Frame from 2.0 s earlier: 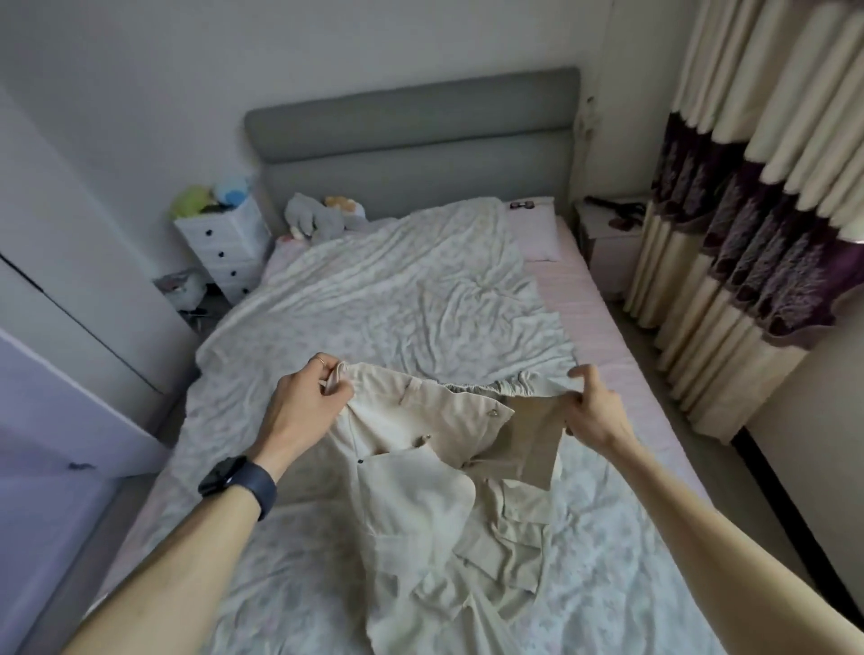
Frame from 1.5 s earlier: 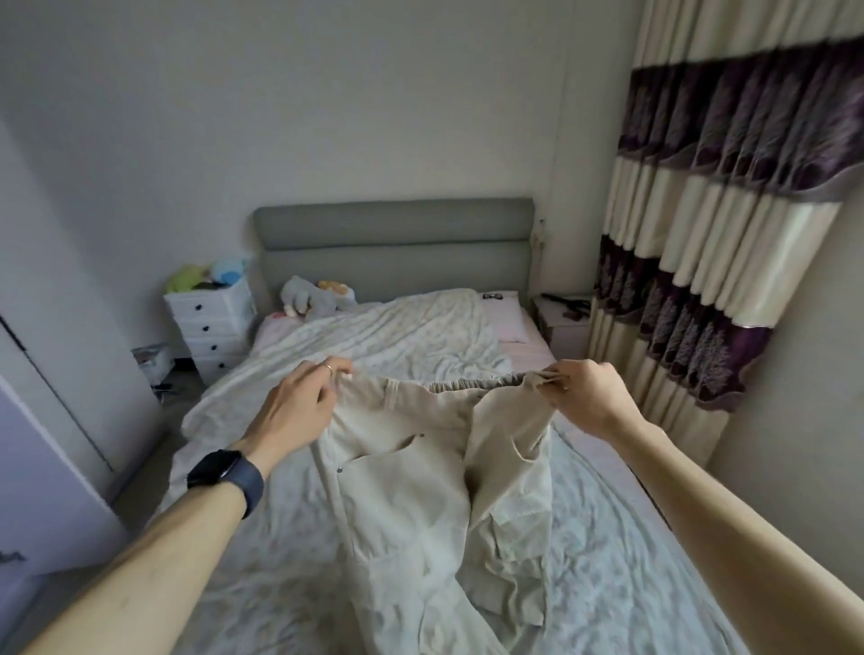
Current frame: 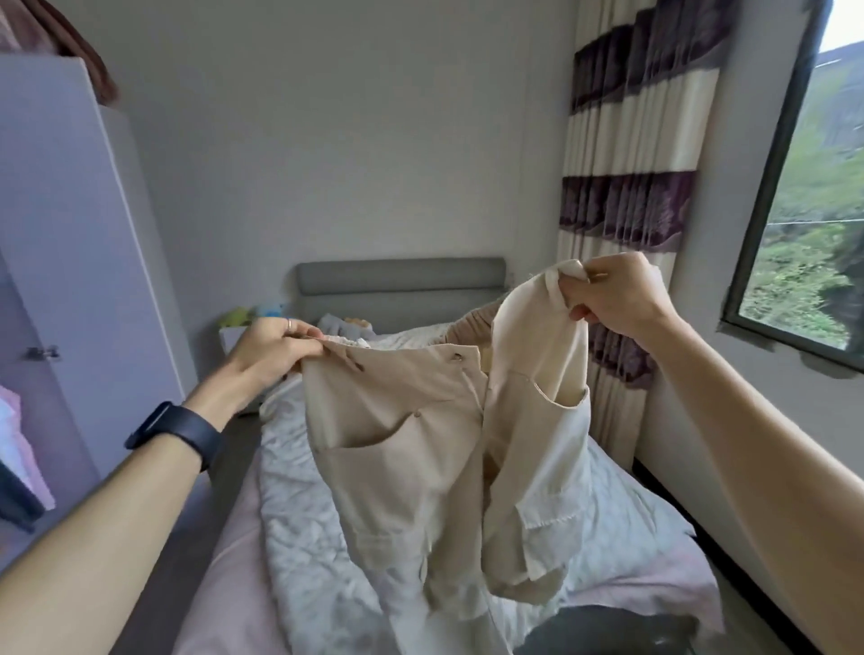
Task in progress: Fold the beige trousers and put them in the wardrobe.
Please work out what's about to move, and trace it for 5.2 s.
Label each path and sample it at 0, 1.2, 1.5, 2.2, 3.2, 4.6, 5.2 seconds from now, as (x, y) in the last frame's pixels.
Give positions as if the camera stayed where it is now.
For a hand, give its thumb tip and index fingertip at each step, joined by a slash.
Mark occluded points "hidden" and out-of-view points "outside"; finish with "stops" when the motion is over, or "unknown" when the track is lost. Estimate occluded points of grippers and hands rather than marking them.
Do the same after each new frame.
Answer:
beige cargo trousers: (452, 466) (461, 609) (448, 503) (417, 412) (416, 408) (414, 491) (422, 507)
left hand: (325, 351)/(323, 349) (305, 417)/(309, 415) (318, 350)/(322, 343) (359, 342)/(358, 335) (367, 365)/(371, 361) (441, 550)/(434, 534) (514, 569)/(493, 592)
right hand: (564, 281)/(568, 299) (582, 403)/(596, 426) (548, 337)/(549, 350) (475, 333)/(476, 339) (449, 357)/(449, 363) (483, 550)/(490, 532) (499, 551)/(503, 556)

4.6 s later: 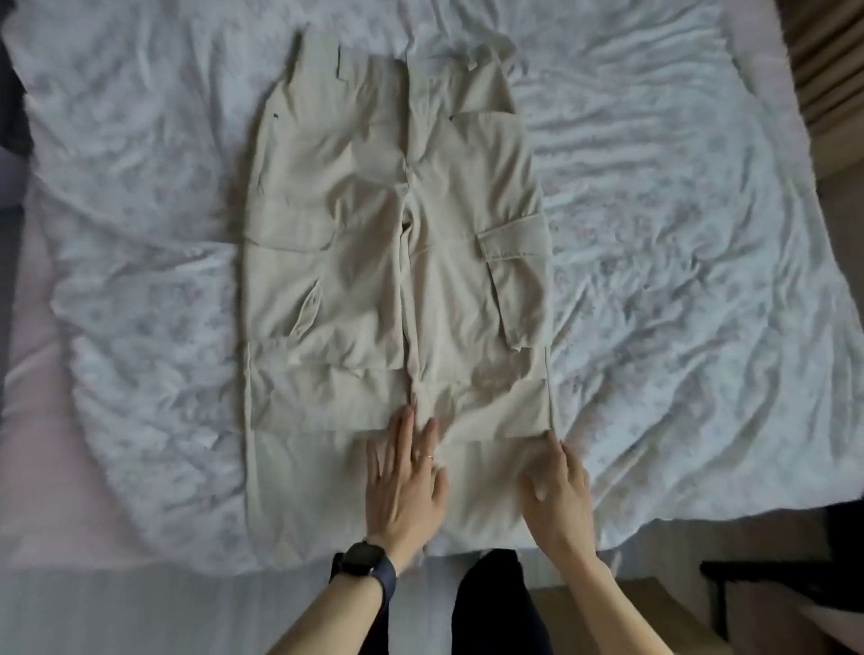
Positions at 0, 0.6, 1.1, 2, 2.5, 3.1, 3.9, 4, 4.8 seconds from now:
beige cargo trousers: (401, 304) (412, 368) (419, 392) (334, 453) (313, 407) (263, 421) (359, 260) (355, 252) (352, 239)
left hand: (441, 474)/(431, 425) (575, 520)/(522, 520) (511, 605)/(502, 591) outside (263, 615)/(260, 592) (237, 547)/(237, 498) (452, 299)/(431, 263) (465, 306)/(438, 266) (352, 178)/(352, 163)
right hand: (524, 481)/(547, 435) (557, 487)/(561, 491) (572, 484)/(565, 485) (355, 475)/(360, 463) (278, 491)/(277, 447) (316, 507)/(317, 463) (498, 183)/(512, 193) (494, 154)/(497, 177) outside/(430, 15)

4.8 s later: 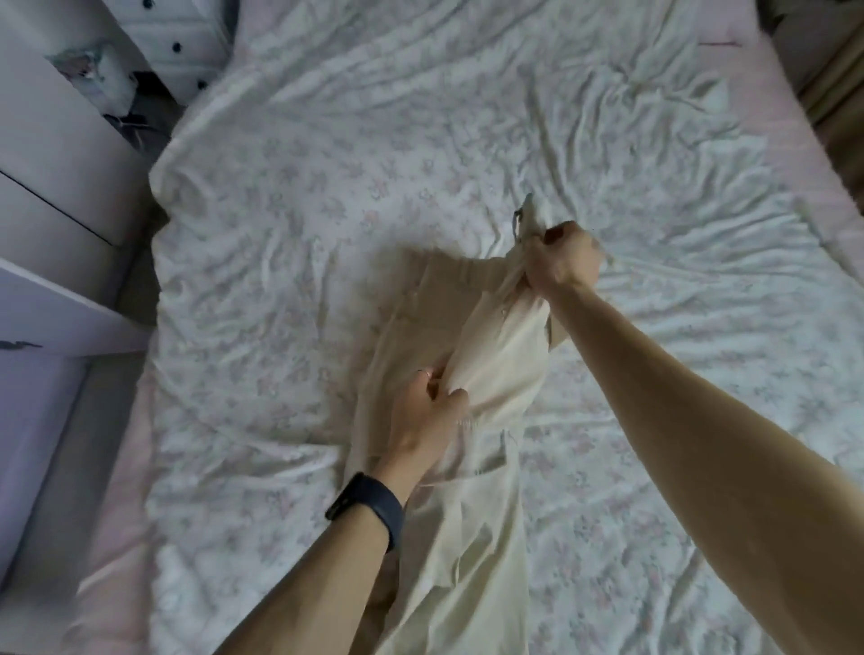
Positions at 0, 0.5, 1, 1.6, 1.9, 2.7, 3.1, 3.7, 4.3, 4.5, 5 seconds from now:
beige cargo trousers: (459, 459) (421, 419) (436, 366) (431, 326) (429, 350) (416, 390) (423, 440) (424, 485) (424, 536) (426, 548) (430, 597)
left hand: (459, 394)/(460, 380) (363, 329)/(352, 319) (435, 253)/(414, 267) (383, 215)/(373, 217) (380, 232)/(364, 235) (351, 320)/(328, 307) (366, 463)/(380, 422) (389, 633)/(410, 578) outside outside outside
right hand: (527, 224)/(533, 242) (494, 317)/(509, 313) (494, 264)/(493, 287) (469, 194)/(474, 208) (461, 245)/(480, 245) (430, 377)/(450, 337) (479, 528)/(500, 480) outside/(455, 611) outside outside outside

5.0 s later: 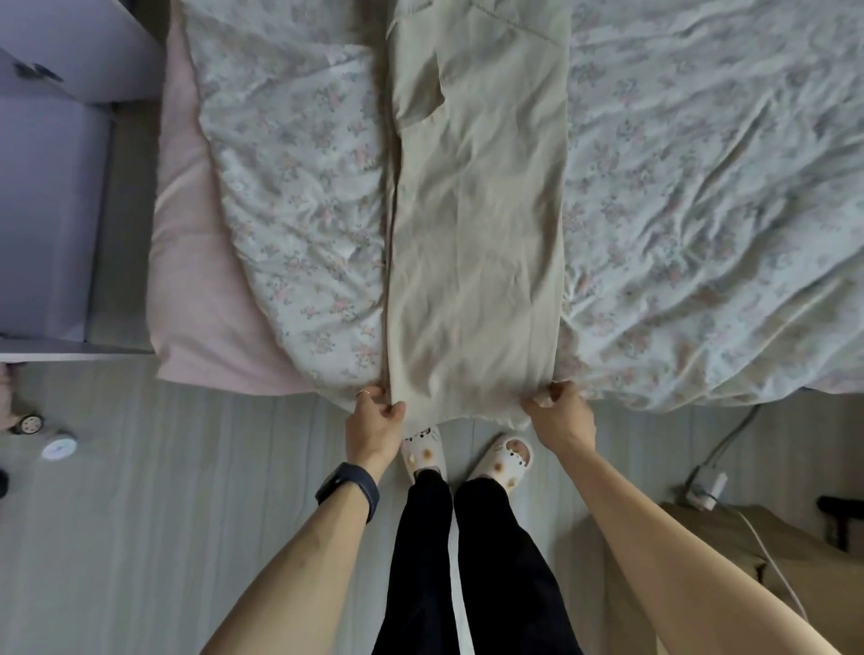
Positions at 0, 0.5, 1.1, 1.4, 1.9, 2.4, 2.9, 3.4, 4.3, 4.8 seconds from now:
beige cargo trousers: (477, 196) (479, 223) (477, 228) (476, 245) (476, 226) (457, 417) outside outside (433, 436) (478, 169)
left hand: (399, 403)/(385, 397) (396, 417)/(396, 424) (403, 405)/(394, 406) (400, 439)/(393, 448) (377, 471)/(382, 492) (299, 649)/(327, 622) outside outside (166, 329)/(144, 415) outside
right hand: (528, 398)/(546, 390) (562, 420)/(559, 419) (529, 408)/(534, 402) (536, 435)/(541, 431) (552, 492)/(557, 498) outside outside outside outside/(795, 400) outside

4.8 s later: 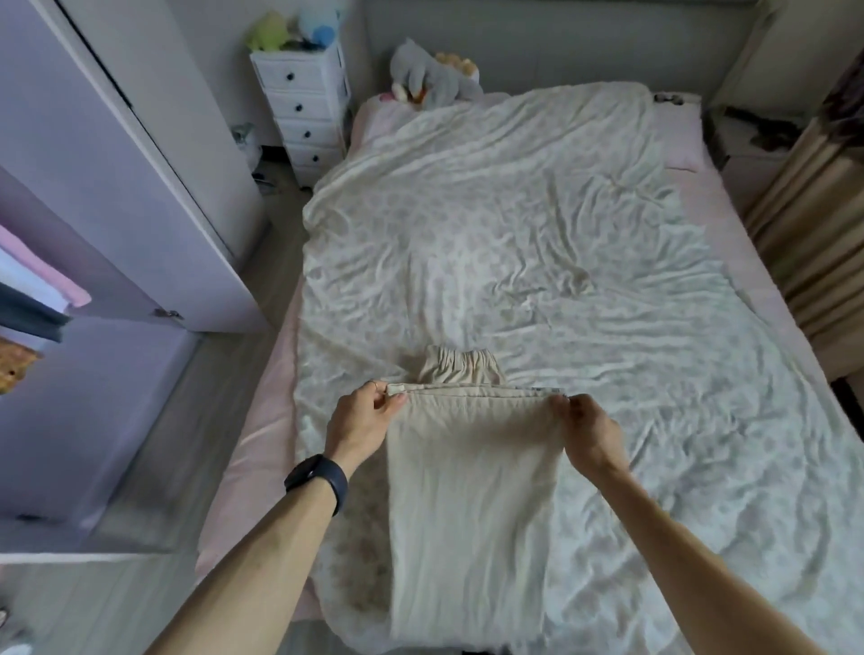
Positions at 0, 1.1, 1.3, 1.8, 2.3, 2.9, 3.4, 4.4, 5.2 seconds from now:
beige cargo trousers: (473, 500) (461, 427) (464, 433) (461, 444) (466, 443) (467, 457) (465, 451) (469, 526) (463, 517)
left hand: (405, 394)/(398, 400) (455, 384)/(458, 359) (434, 360)/(428, 339) (427, 448)/(433, 424) (434, 529)/(417, 520) (460, 556)/(446, 509) (413, 572)/(441, 536) (406, 628)/(441, 578) (414, 466)/(408, 463)
right hand: (558, 393)/(564, 417) (468, 377)/(470, 356) (493, 378)/(506, 360) (493, 461)/(505, 437) (514, 541)/(523, 553) (497, 560)/(514, 530) (508, 598)/(499, 545) (533, 637)/(497, 588) (513, 466)/(518, 469)

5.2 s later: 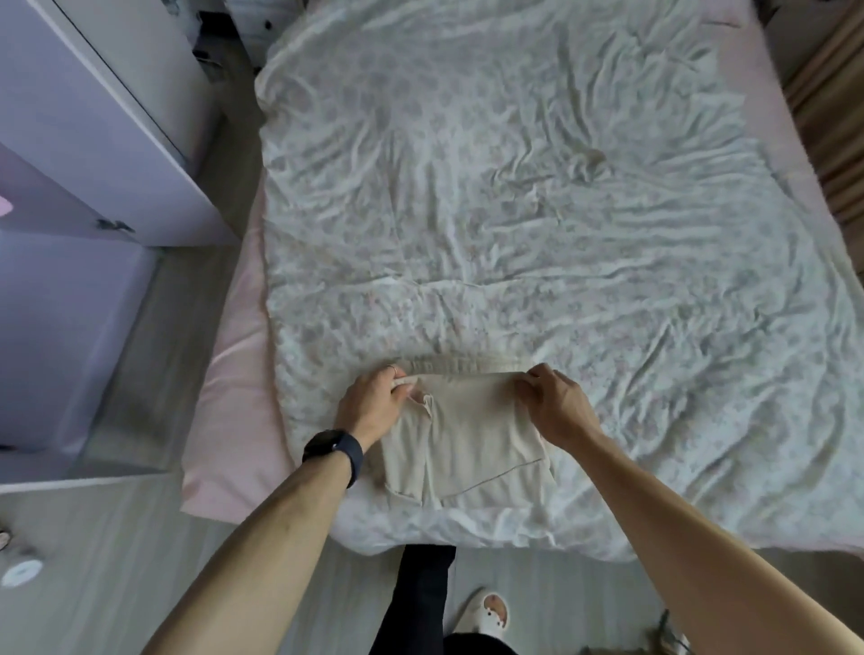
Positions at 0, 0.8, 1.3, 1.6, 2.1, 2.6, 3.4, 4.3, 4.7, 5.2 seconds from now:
beige cargo trousers: (466, 435) (472, 404) (464, 405) (465, 407) (471, 407) (498, 395) (488, 389) (493, 389) (491, 396) (495, 397)
left hand: (409, 382)/(403, 380) (463, 377)/(462, 344) (452, 395)/(458, 360) (457, 388)/(460, 362) (478, 369)/(467, 351) (465, 376)/(455, 376) (471, 381)/(474, 346) (451, 381)/(417, 352) (453, 380)/(420, 388) (457, 396)/(434, 376)
right hand: (522, 379)/(528, 382) (517, 346)/(526, 343) (480, 388)/(511, 361) (484, 385)/(515, 364) (492, 456)/(506, 477) (554, 362)/(575, 360) (476, 421)/(493, 385) (531, 378)/(561, 357) (526, 402)/(551, 372) (527, 402)/(553, 372)

